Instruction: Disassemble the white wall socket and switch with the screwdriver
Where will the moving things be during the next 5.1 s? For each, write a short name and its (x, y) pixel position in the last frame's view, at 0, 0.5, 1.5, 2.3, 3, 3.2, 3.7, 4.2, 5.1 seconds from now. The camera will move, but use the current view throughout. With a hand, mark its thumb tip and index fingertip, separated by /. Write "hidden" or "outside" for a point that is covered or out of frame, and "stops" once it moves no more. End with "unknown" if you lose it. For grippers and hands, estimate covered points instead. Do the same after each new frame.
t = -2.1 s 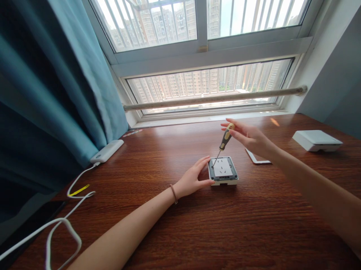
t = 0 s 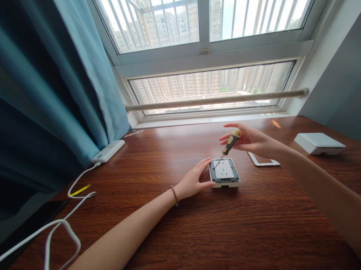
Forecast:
yellow and gray screwdriver: (228, 147) (227, 146) (236, 147) (250, 176) (250, 177) (251, 177) (254, 177) (228, 148) (227, 153)
right hand: (233, 147)/(224, 128) (228, 140)/(225, 127) (233, 133)/(234, 137) (232, 170)/(234, 164) (233, 170)/(234, 165) (234, 171)/(234, 165) (239, 158)/(239, 164) (225, 140)/(231, 140) (227, 157)/(228, 139)

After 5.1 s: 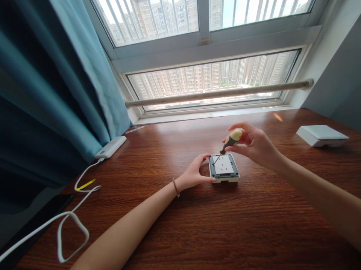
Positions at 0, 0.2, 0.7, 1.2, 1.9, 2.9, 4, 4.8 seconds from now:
right hand: (227, 149)/(228, 132) (229, 146)/(226, 129) (232, 140)/(226, 125) (234, 135)/(229, 125) (237, 133)/(231, 121) (234, 134)/(231, 126) (236, 135)/(231, 128) (236, 131)/(232, 123)

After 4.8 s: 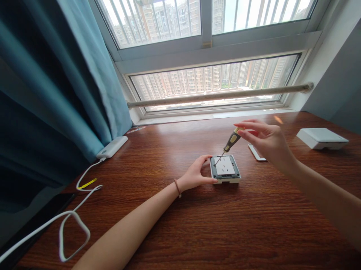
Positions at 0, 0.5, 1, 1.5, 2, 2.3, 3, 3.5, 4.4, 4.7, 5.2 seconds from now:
yellow and gray screwdriver: (230, 145) (229, 145) (229, 145) (229, 144) (229, 144) (229, 146) (224, 150) (219, 134) (224, 144) (236, 142) (228, 141)
left hand: (217, 183)/(214, 157) (217, 183)/(214, 157) (217, 183)/(214, 157) (217, 183)/(214, 157) (217, 183)/(214, 157) (217, 183)/(214, 157) (233, 173)/(231, 143) (224, 130)/(226, 136) (234, 147)/(230, 147) (244, 148)/(239, 146) (232, 148)/(233, 138)
right hand: (239, 133)/(234, 125) (238, 136)/(234, 128) (240, 132)/(235, 126) (240, 133)/(233, 124) (239, 134)/(237, 121) (238, 135)/(236, 127) (239, 149)/(236, 136) (235, 182)/(233, 150) (234, 182)/(231, 155) stops

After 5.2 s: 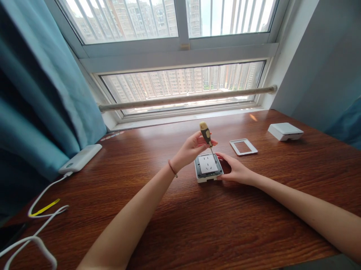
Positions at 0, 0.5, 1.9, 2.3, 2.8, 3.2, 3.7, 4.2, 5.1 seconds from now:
yellow and gray screwdriver: (209, 140) (204, 143) (208, 142) (203, 144) (202, 144) (207, 141) (201, 143) stops
left hand: (213, 146)/(214, 137) (217, 146)/(212, 143) (216, 147)/(212, 143) (216, 148)/(213, 138) (216, 147)/(211, 142) (213, 147)/(214, 138) (215, 148)/(212, 141) (217, 152)/(212, 148) (215, 149)/(213, 140)

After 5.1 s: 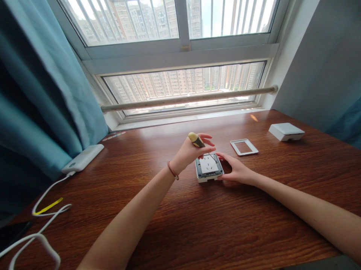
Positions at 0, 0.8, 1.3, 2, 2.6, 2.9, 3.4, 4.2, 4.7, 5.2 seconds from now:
yellow and gray screwdriver: (201, 145) (202, 143) (198, 139) (195, 152) (196, 152) (196, 152) (196, 151) (196, 151) (192, 153) (192, 153)
left hand: (216, 149)/(214, 140) (212, 150)/(211, 144) (208, 140)/(204, 141) (202, 147)/(198, 150) (203, 152)/(198, 153) (204, 153)/(198, 153) (204, 152)/(199, 153) (203, 152)/(199, 152) (198, 153)/(194, 153) (200, 154)/(195, 154)
right hand: (220, 180)/(214, 154) (219, 179)/(214, 155) (220, 179)/(215, 153) (217, 162)/(217, 162) (219, 158)/(216, 162) (217, 164)/(216, 163) (216, 161)/(217, 163) (216, 161)/(215, 159) (218, 181)/(212, 155) (218, 181)/(215, 157)

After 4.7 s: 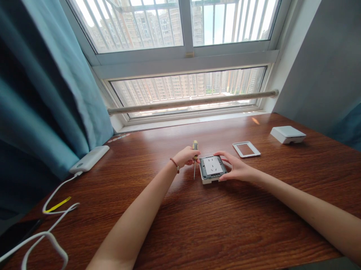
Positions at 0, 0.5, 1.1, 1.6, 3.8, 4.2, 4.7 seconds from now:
yellow and gray screwdriver: (195, 154) (196, 155) (208, 141) (209, 141) stops
left hand: (201, 155)/(197, 155) (203, 155)/(198, 155) (217, 146)/(213, 142) (217, 147)/(213, 144) (220, 149)/(217, 147) stops

